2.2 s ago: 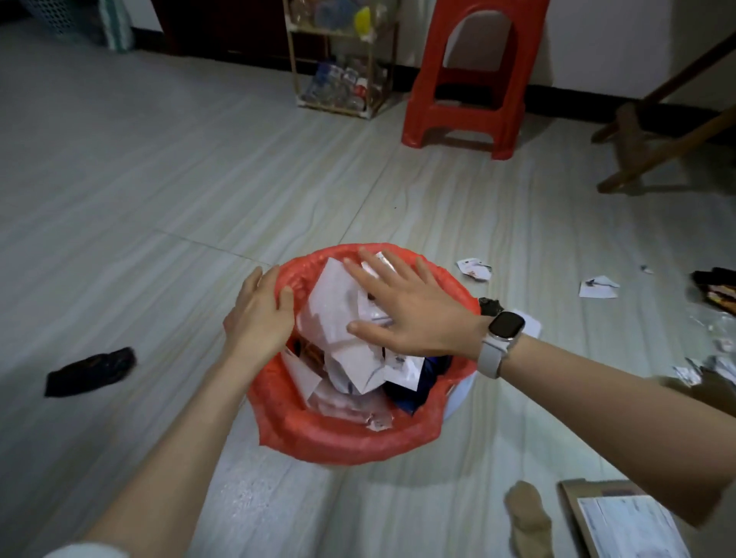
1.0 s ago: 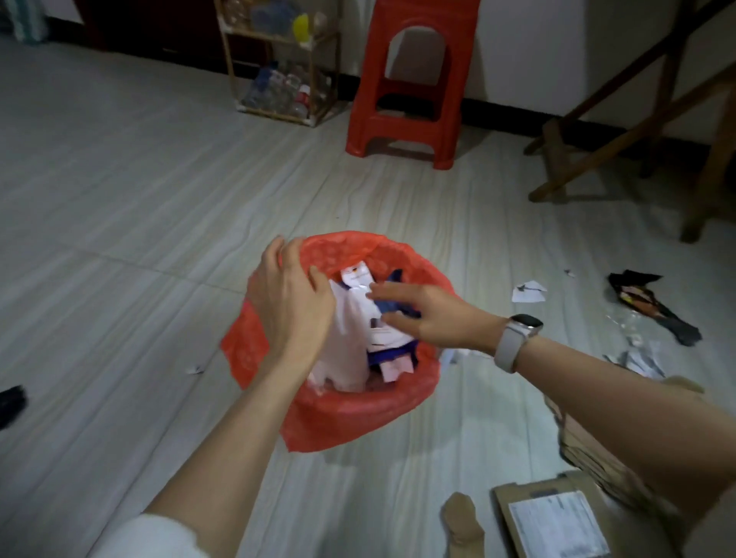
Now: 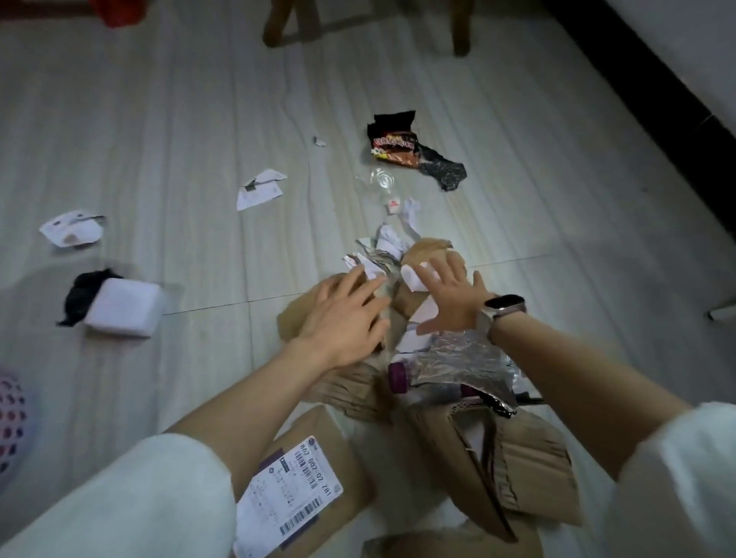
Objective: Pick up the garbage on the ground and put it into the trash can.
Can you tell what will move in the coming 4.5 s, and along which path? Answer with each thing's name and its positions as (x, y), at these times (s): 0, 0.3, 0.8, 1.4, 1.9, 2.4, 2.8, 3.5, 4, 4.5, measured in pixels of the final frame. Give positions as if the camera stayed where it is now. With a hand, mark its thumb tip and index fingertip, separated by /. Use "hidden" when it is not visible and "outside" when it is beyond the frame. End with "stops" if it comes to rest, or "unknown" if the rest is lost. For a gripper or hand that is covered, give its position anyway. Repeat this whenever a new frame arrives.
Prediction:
silver and black foil bag: (460, 368) (460, 368) (519, 362) (493, 355) (402, 301) (318, 339) (279, 322) (244, 209) (182, 181) hidden
white paper strip: (420, 316) (426, 331) (545, 283) (526, 293) (403, 299) (344, 311) (285, 307) (242, 244) (182, 224) hidden
bunch of crumpled white papers: (382, 245) (382, 245) (382, 245) (382, 245) (382, 245) (382, 245) (382, 245) (377, 250) (359, 233) outside
curled torn cardboard piece: (305, 313) (302, 304) (278, 314) stops
left hand: (387, 314)/(390, 294) (313, 326)/(308, 320) (444, 338)/(433, 325) (465, 368)/(426, 322) (396, 294)/(393, 282) (318, 341)/(326, 321) (303, 324)/(292, 287) (236, 260)/(229, 236) (180, 232)/(169, 206) unknown
right hand: (414, 328)/(413, 266) (420, 344)/(435, 294) (538, 282)/(541, 294) (520, 293)/(515, 303) (404, 300)/(432, 281) (352, 325)/(369, 281) (346, 307)/(337, 280) (355, 274)/(370, 241) (359, 237)/(347, 218) outside

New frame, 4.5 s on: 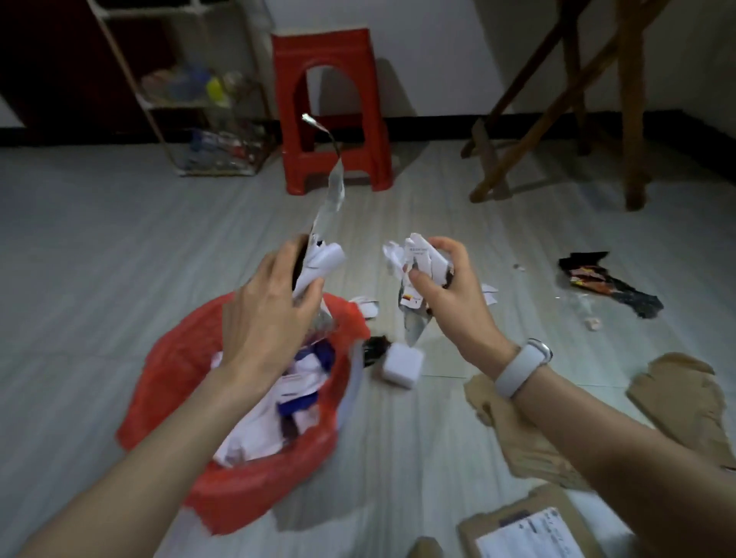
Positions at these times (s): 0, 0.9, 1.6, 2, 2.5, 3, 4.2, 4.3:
silver and black foil bag: (322, 230) (262, 393) (238, 375) stops
bunch of crumpled white papers: (416, 276) (295, 341) (272, 328) (272, 328) hidden hidden hidden hidden
black plastic piece: hidden outside outside outside outside outside (45, 275) (134, 282)
left hand: (317, 271)/(303, 226) (267, 419)/(253, 379) (58, 475)/(83, 445) unknown
right hand: (411, 268)/(422, 242) (289, 437)/(275, 377) (205, 404)/(200, 391) unknown

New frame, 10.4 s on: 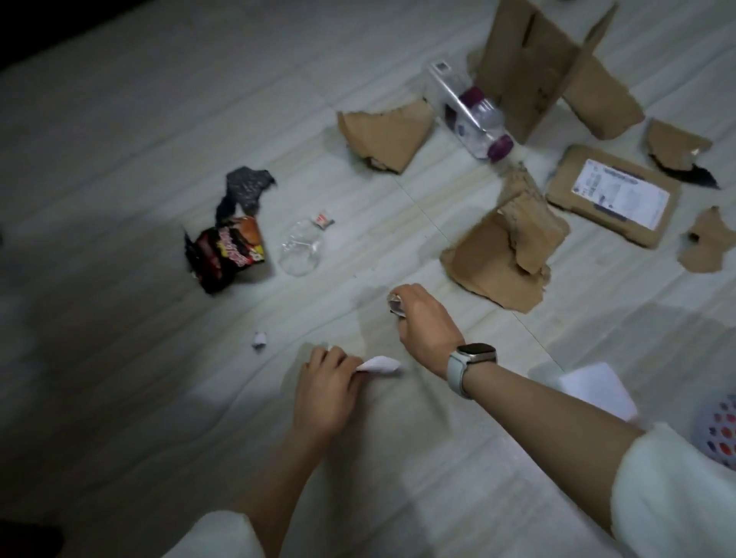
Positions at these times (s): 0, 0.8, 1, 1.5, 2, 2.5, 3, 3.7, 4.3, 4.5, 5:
crumpled white paper scrap: (396, 306) (371, 305) (367, 292) (313, 267) (319, 249) (339, 273) (337, 272) (337, 291) (413, 305) (613, 242) hidden
flat white paper scrap: (377, 365) (278, 253) (294, 280) (298, 297) (297, 298) (269, 196) (265, 207) (296, 340) (329, 283) (487, 206) hidden
black and orange noodle wrapper: (225, 251) (224, 256) (249, 269) (254, 280) (256, 282) (252, 197) (226, 217) (252, 357) (310, 292) (450, 221) hidden
dark gray bubble wrap scrap: (246, 188) (246, 188) (246, 188) (246, 188) (246, 188) (246, 188) (259, 188) (286, 331) (329, 267) (464, 193) outside
clear plastic wrapper: (301, 247) (301, 247) (301, 247) (316, 247) (319, 244) (340, 269) (342, 263) (341, 280) (407, 294) (548, 252) outside
left hand: (362, 374)/(357, 372) (276, 262)/(272, 237) (280, 295)/(281, 262) (278, 296)/(279, 268) (279, 298)/(268, 256) (248, 212)/(246, 200) (249, 216)/(243, 192) (266, 370)/(269, 345) (309, 308)/(311, 300) (451, 239)/(453, 234) outside
right hand: (408, 311)/(392, 294) (392, 304)/(376, 299) (386, 291)/(370, 282) (324, 271)/(307, 243) (335, 242)/(318, 222) (360, 291)/(344, 260) (356, 277)/(343, 250) (350, 282)/(340, 259) (423, 313)/(408, 270) (595, 262)/(592, 195) outside

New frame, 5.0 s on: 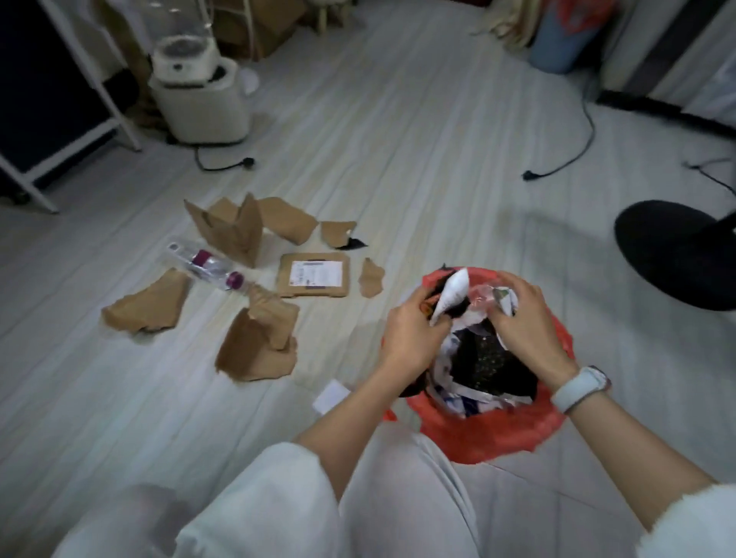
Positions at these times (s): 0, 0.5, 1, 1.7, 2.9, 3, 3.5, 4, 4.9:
crumpled white paper scrap: (505, 300) (527, 331) (527, 331) hidden hidden hidden hidden hidden hidden
flat white paper scrap: (452, 292) (494, 411) hidden hidden hidden hidden hidden hidden hidden
black and orange noodle wrapper: (429, 308) (471, 374) (471, 374) (439, 359) stops
dark gray bubble wrap scrap: (329, 331) (472, 316) (472, 316) (472, 316) (472, 316) (472, 316) hidden hidden hidden
clear plastic wrapper: (483, 300) hidden hidden (521, 369) (521, 369) (521, 369) hidden hidden hidden
white foam block: (331, 397) (331, 397) (331, 397) (331, 397) (323, 404) (320, 407) (393, 289) (481, 335) (485, 327)
left hand: (443, 319)/(444, 294) (475, 347)/(451, 282) (442, 366)/(442, 338) (425, 346)/(415, 306) (269, 485)/(255, 449) (269, 487)/(255, 452) (333, 340)/(332, 320) (414, 351)/(407, 313) unknown
right hand: (480, 303)/(490, 276) (501, 321)/(545, 277) (481, 348)/(510, 292) (430, 390)/(424, 349) (324, 426)/(317, 394) (320, 425)/(312, 396) (393, 291)/(405, 256) (455, 362)/(461, 325) outside

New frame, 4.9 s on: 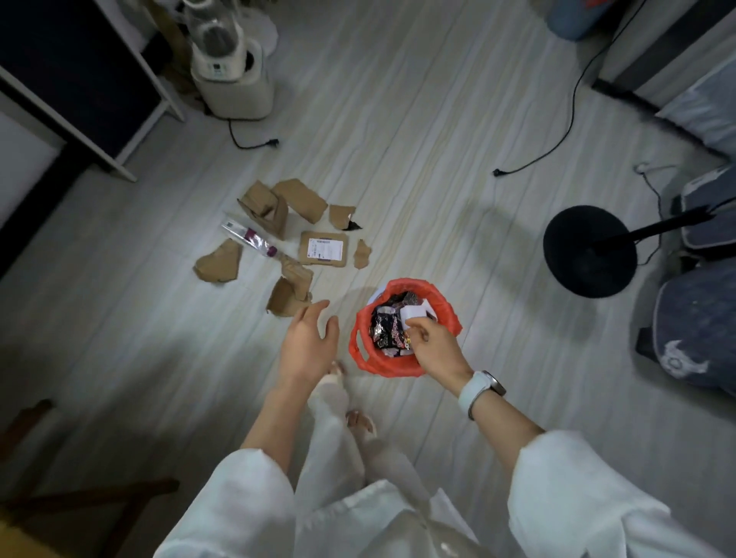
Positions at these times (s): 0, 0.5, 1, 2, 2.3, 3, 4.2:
left hand: (331, 316)/(326, 298) (326, 231)/(323, 219) (431, 193)/(415, 195) (386, 167)/(373, 174) (365, 226)/(353, 236) (374, 264)/(358, 282) (444, 340)/(437, 358)
right hand: (413, 327)/(404, 319) (416, 226)/(406, 225) (481, 161)/(467, 166) (432, 125)/(423, 133) (379, 182)/(374, 187) (359, 225)/(362, 226) (412, 296)/(407, 299)

